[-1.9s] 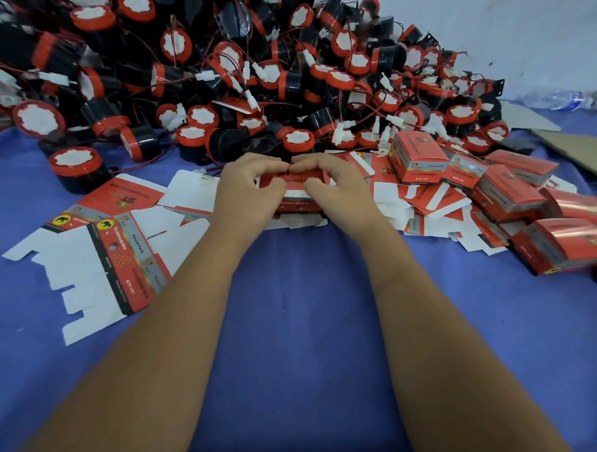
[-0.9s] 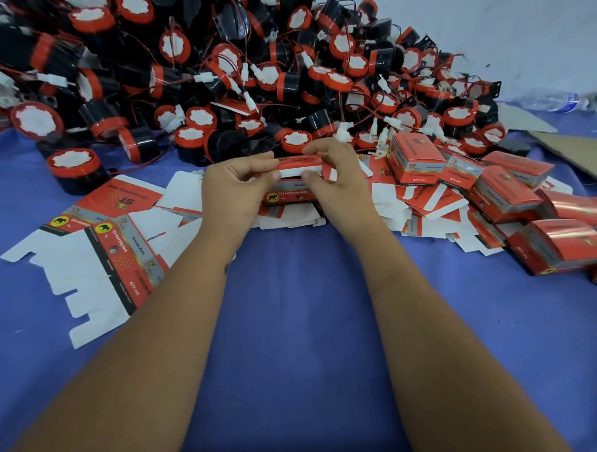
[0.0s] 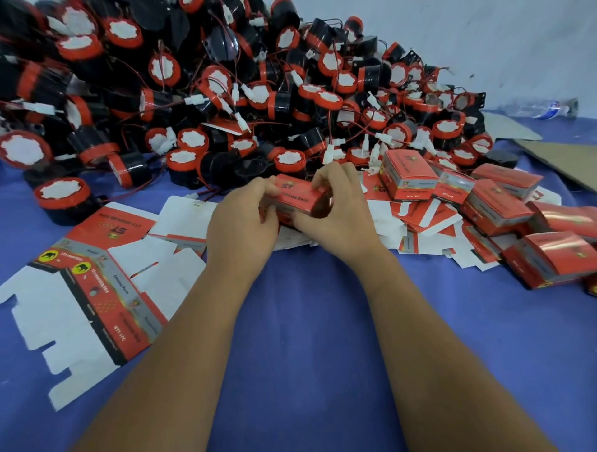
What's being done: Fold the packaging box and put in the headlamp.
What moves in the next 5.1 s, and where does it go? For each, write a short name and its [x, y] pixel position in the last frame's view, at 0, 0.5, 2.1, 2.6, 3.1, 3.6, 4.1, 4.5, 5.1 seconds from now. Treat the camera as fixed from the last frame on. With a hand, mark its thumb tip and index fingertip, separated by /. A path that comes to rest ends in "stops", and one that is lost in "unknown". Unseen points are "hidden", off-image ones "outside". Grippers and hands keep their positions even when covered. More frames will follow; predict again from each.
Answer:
red packaging box: [298, 199] [407, 165] [402, 174] stops
red packaging box: [104, 309] [104, 309] [262, 145] [248, 155] [270, 163] [292, 171] [286, 194] [286, 194] [278, 197]
left hand: [270, 206]/[278, 188] [270, 213]/[282, 210] [230, 166]/[200, 139] [223, 157]/[208, 146] unknown
right hand: [297, 212]/[314, 189] [392, 178]/[418, 177] [311, 177]/[297, 164] [291, 185]/[317, 137] unknown

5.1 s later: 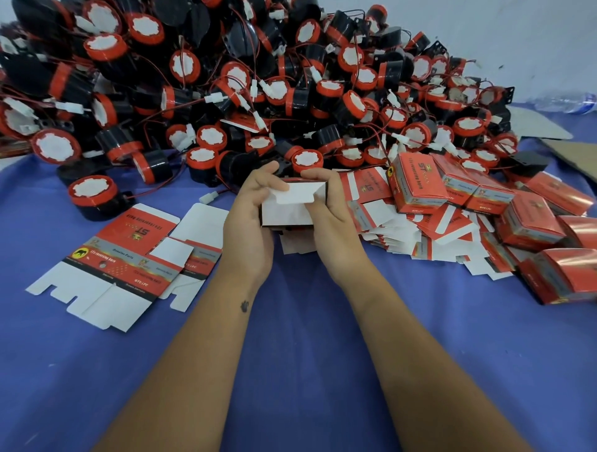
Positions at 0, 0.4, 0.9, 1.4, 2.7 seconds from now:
red packaging box: [294, 204] [300, 199] [307, 199] [260, 167] [290, 182]
black and red headlamp: [305, 160] [305, 160] [305, 160] [305, 160] [316, 175]
left hand: [270, 193]/[288, 194] [290, 188]/[285, 162] [298, 193]/[292, 157] [245, 175]/[256, 166] [312, 212]/[279, 181]
right hand: [310, 198]/[299, 176] [311, 197]/[306, 163] [326, 181]/[321, 158] [336, 151]/[324, 137] [324, 196]/[324, 150]

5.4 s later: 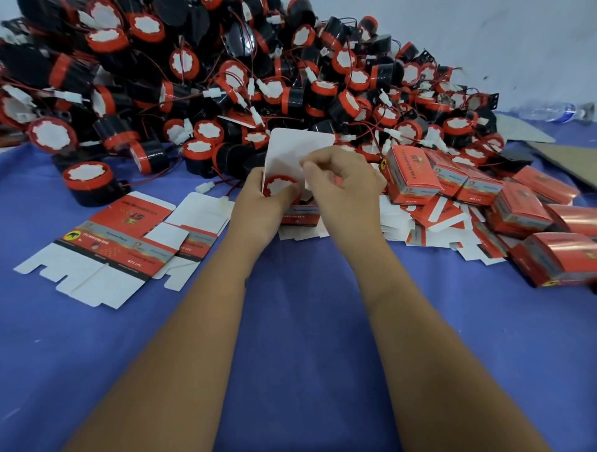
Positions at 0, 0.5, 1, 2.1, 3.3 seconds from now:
left hand: [301, 183]/[288, 171] [296, 182]/[284, 173] [271, 176]/[286, 156] [288, 189]/[288, 170] [283, 175]/[294, 168]

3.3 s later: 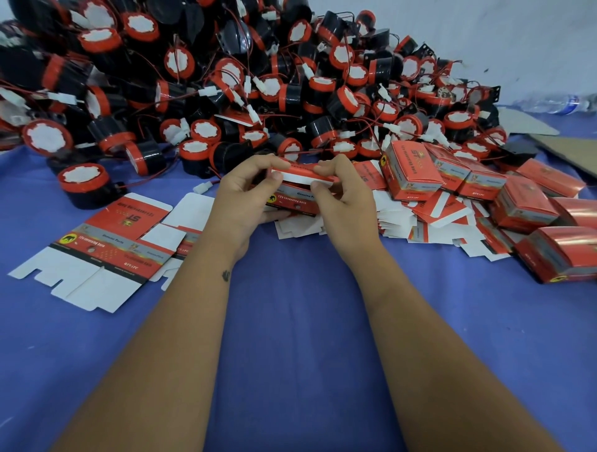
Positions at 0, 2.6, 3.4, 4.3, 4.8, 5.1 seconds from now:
red packaging box: [298, 189] [490, 146] stops
red packaging box: hidden [317, 182] [318, 191] [331, 163] [255, 134] [267, 146]
left hand: [280, 173]/[291, 166] [327, 225]/[318, 190] [333, 231]/[305, 193] [309, 188]/[315, 176] [213, 140]/[242, 158] [231, 142]/[223, 118]
right hand: [316, 181]/[313, 175] [346, 177]/[348, 146] [349, 190]/[359, 179] [334, 157]/[369, 116] [297, 195]/[310, 143] [315, 171]/[314, 165]

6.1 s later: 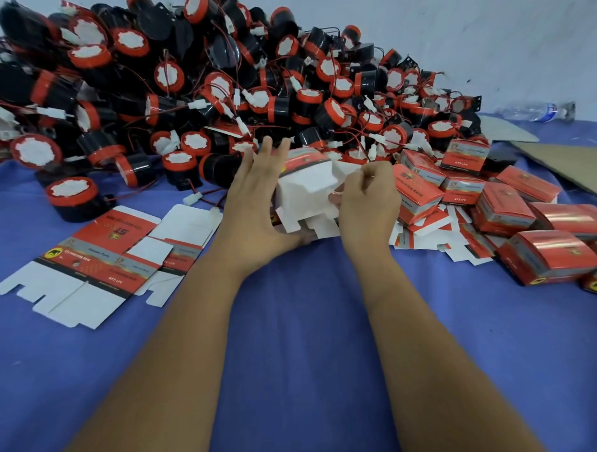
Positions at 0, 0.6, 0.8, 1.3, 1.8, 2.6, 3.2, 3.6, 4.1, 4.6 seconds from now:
red packaging box: [308, 186] [293, 182] [283, 182] [281, 189] [282, 188] [281, 198] [280, 193] [309, 174] [161, 150] [184, 153]
left hand: [320, 233]/[284, 139] [284, 175]/[290, 149] [279, 180]/[268, 158] [247, 160]/[270, 150] [263, 181]/[267, 153] [262, 186]/[281, 185] [260, 175]/[258, 150] [297, 176]/[257, 150] [187, 159]/[168, 169] [196, 159]/[189, 174]
right hand: [358, 174]/[351, 178] [306, 165]/[310, 150] [286, 180]/[293, 162] [291, 185]/[287, 164] [286, 186]/[282, 169] [302, 174]/[282, 173] [306, 161]/[291, 146] [326, 170]/[336, 148] [269, 184]/[277, 156] [239, 203]/[252, 163]

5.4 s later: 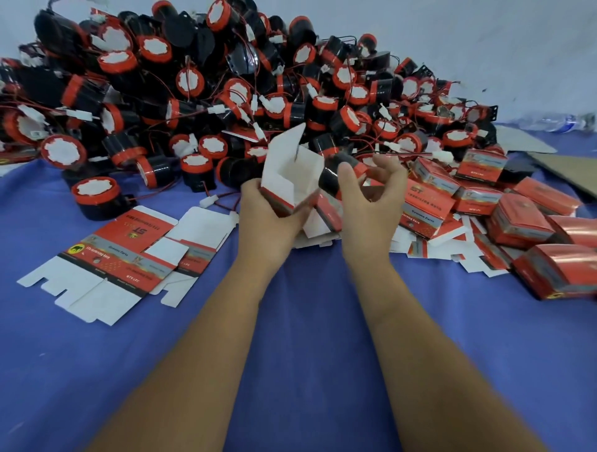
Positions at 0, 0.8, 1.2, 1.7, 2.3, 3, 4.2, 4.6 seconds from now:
red packaging box: [291, 175] [300, 187] [299, 193] [301, 201] [299, 199] [297, 200] [303, 203] [308, 205]
black and red headlamp: [341, 174] [296, 201] [287, 199] [286, 206] [288, 203] [285, 203] hidden hidden
left hand: [317, 197]/[279, 178] [311, 216]/[292, 187] [284, 190]/[289, 168] [292, 197]/[290, 182] [297, 194]/[296, 184] [258, 172]/[297, 173] [293, 197]/[298, 180] [291, 193]/[294, 183]
right hand: [344, 164]/[367, 155] [308, 194]/[306, 196] [330, 171]/[346, 149] [331, 171]/[312, 166] [314, 196]/[311, 187] [323, 189]/[308, 175] [316, 196]/[309, 181] [315, 192]/[312, 183]

